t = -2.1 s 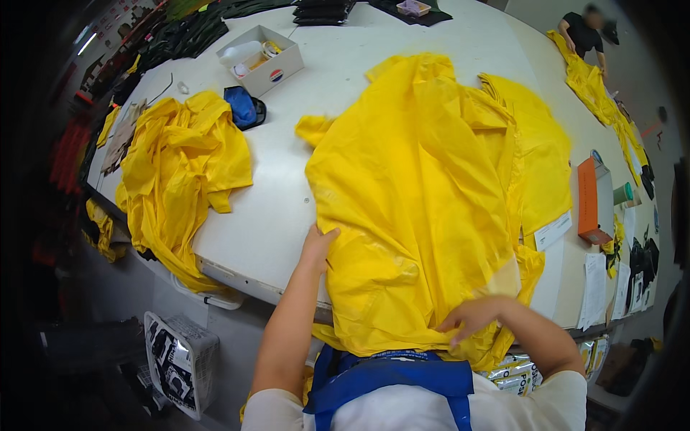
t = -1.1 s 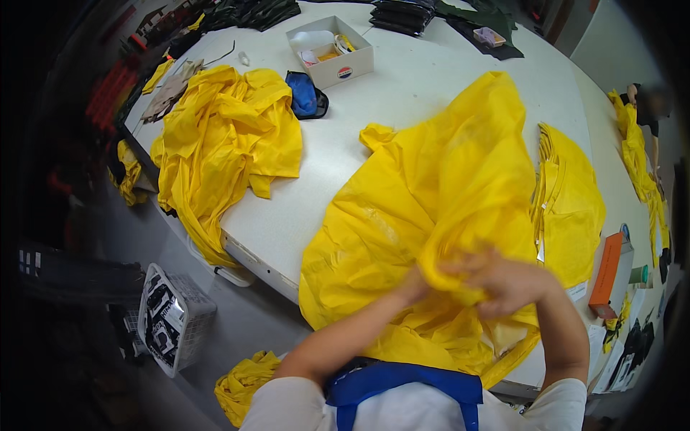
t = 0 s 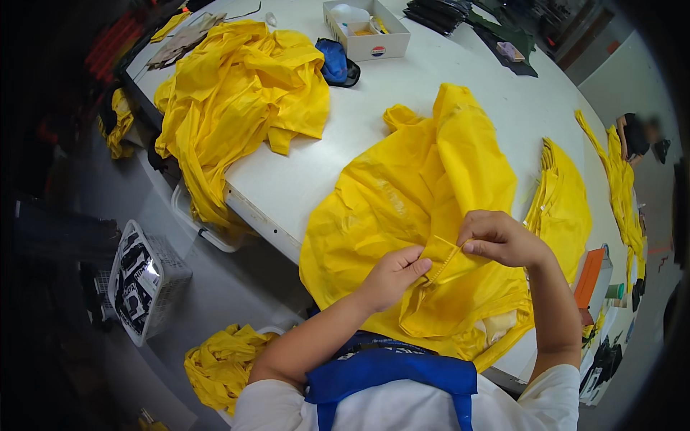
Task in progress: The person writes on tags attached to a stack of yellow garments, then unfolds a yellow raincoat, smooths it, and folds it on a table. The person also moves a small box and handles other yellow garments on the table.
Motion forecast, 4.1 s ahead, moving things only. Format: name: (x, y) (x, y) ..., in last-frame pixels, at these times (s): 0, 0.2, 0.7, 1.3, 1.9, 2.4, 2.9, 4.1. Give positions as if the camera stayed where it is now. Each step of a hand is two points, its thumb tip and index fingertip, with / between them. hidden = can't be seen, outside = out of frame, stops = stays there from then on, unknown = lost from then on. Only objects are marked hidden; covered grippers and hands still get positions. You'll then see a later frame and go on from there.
yellow raincoat: (426, 226) (413, 224) (425, 224) (434, 238) (393, 230) (376, 217) (387, 220) (395, 215)
left hand: (434, 266)/(438, 250) (420, 265)/(425, 252) (341, 280)/(333, 262) (400, 200)/(411, 188) (282, 248)/(289, 238) (316, 261)/(308, 242) (329, 261)/(330, 259) (383, 299)/(380, 291)
right hand: (464, 251)/(462, 243) (436, 262)/(433, 252) (369, 248)/(370, 242) (467, 306)/(468, 304) (495, 267)/(491, 262) (335, 273)/(337, 268) (347, 271)/(348, 266) (395, 264)/(410, 253)

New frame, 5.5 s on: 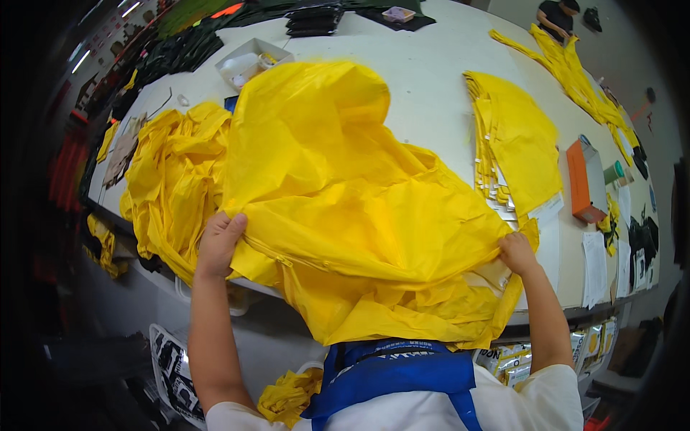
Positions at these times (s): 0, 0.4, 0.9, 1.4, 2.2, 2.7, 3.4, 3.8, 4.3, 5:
yellow raincoat: (361, 210) (417, 198) (372, 209) (382, 213) (399, 223) (385, 226) (388, 230) (376, 226) (390, 225) (372, 222)
left hand: (236, 212)/(249, 212) (229, 137)/(234, 122) (251, 188)/(249, 151) (309, 242)/(321, 191) (230, 156)/(230, 156) (391, 287)/(395, 275) (418, 295)/(413, 290) (418, 294)/(413, 287) (357, 293)/(356, 291) (327, 281)/(327, 275)
right hand: (510, 248)/(505, 238) (585, 201)/(594, 177) (486, 308)/(480, 293) (349, 252)/(350, 254) (525, 317)/(529, 322) (489, 312)/(492, 309) (485, 301)/(489, 299) (500, 294)/(502, 293) (417, 302)/(420, 293) (399, 291)/(404, 289)

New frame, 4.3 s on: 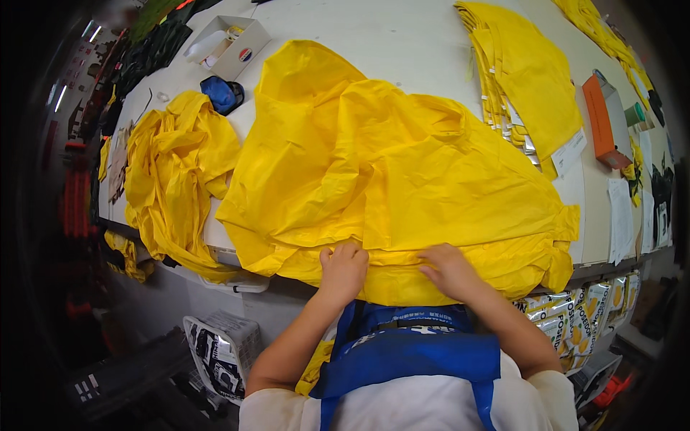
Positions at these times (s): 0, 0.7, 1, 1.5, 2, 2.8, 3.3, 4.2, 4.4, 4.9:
yellow raincoat: (388, 183) (369, 182) (369, 181) (372, 181) (342, 186) (326, 192) (364, 186) (424, 199) stops
left hand: (363, 263)/(360, 261) (331, 253)/(330, 246) (333, 250)/(330, 246) (294, 270)/(290, 261) (299, 279)/(293, 250) (287, 268)/(285, 260) (276, 271)/(268, 261) (352, 236)/(344, 211) (339, 232)/(330, 212) (360, 247)/(350, 235)
right hand: (428, 267)/(430, 257) (409, 254)/(414, 251) (411, 254)/(418, 251) (433, 251)/(440, 246) (303, 282)/(291, 275) (295, 270)/(301, 266) (378, 205)/(391, 195) (552, 228)/(564, 219) (538, 244)/(537, 231) (578, 101)/(576, 98)

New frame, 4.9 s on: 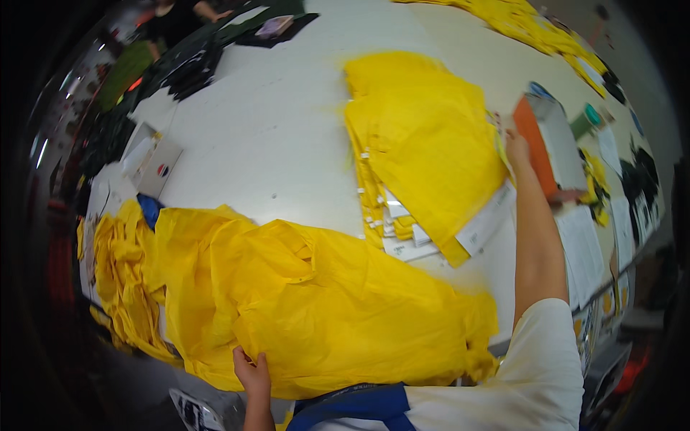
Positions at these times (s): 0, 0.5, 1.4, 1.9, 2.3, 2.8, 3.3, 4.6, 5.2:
yellow raincoat: (318, 302) (272, 310) (242, 330) (237, 341) (227, 346) (265, 320) (275, 318) (225, 347) (146, 392)
small thread snips: (499, 127) (446, 192) (315, 321) (288, 329) (295, 330) (384, 230) (399, 230) (477, 359) hidden
left hand: (260, 357)/(249, 348) (289, 359)/(281, 341) (306, 376)/(302, 371) (277, 380)/(268, 371) (228, 365)/(211, 357) (193, 319)/(185, 304) (181, 270)/(177, 245) (129, 305)/(128, 293) (44, 265)/(47, 257)
right hand: (504, 135)/(503, 130) (501, 113)/(504, 115) (311, 344)/(312, 323) (293, 343)/(294, 315) (311, 350)/(302, 330) (387, 245)/(383, 236) (388, 245)/(402, 238) (476, 345)/(471, 349) (624, 388)/(628, 367)

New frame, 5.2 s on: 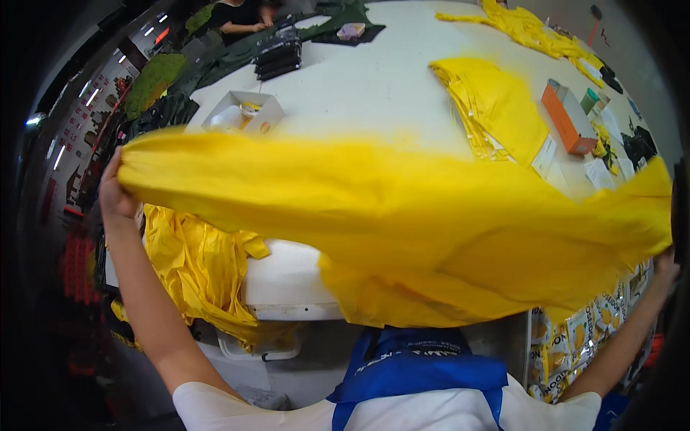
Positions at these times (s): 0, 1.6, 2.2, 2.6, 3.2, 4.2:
yellow raincoat: (404, 221) (400, 169) (451, 185) (464, 185) (464, 183) (449, 178)
left hand: (126, 147)/(137, 140) (209, 273)/(207, 275) (520, 277)/(529, 256) (535, 279)/(538, 263) (538, 269)/(544, 254) (418, 192)/(419, 180)
right hand: (664, 216)/(659, 206) (577, 234)/(576, 248) (576, 274)/(571, 273) (571, 207)/(576, 194) (614, 268)/(604, 259) (559, 195)/(558, 192)

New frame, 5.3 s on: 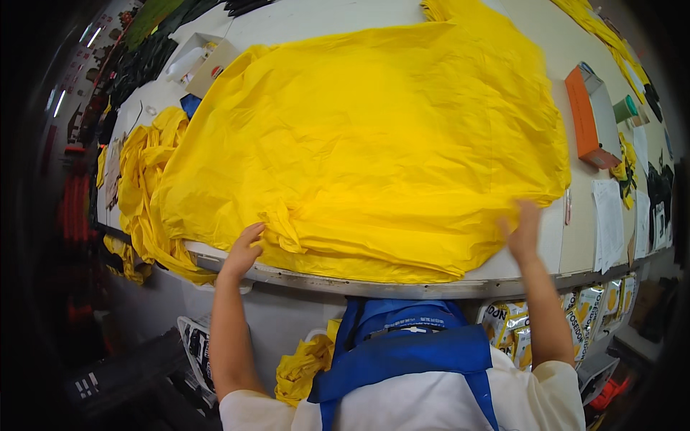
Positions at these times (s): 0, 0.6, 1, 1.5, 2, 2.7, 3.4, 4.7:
yellow raincoat: (372, 151) (345, 161) (341, 159) (381, 145) (395, 150) (387, 149) (389, 153) (394, 151)
small thread snips: (568, 207) (568, 207) (568, 207) (567, 201) (569, 215) (452, 264) (461, 274) (460, 272)
left hand: (261, 248)/(264, 228) (294, 215)/(296, 194) (336, 224)/(336, 208) (417, 222)/(417, 204) (426, 228)/(422, 201) (424, 244)/(412, 214) (424, 278)/(416, 271) (434, 294)/(426, 284)
right hand: (499, 220)/(514, 202) (399, 270)/(400, 234) (419, 199)/(398, 188) (554, 198)/(567, 195) (565, 228)/(563, 219) (440, 264)/(439, 248) (457, 285)/(476, 264) (455, 280)/(477, 261)

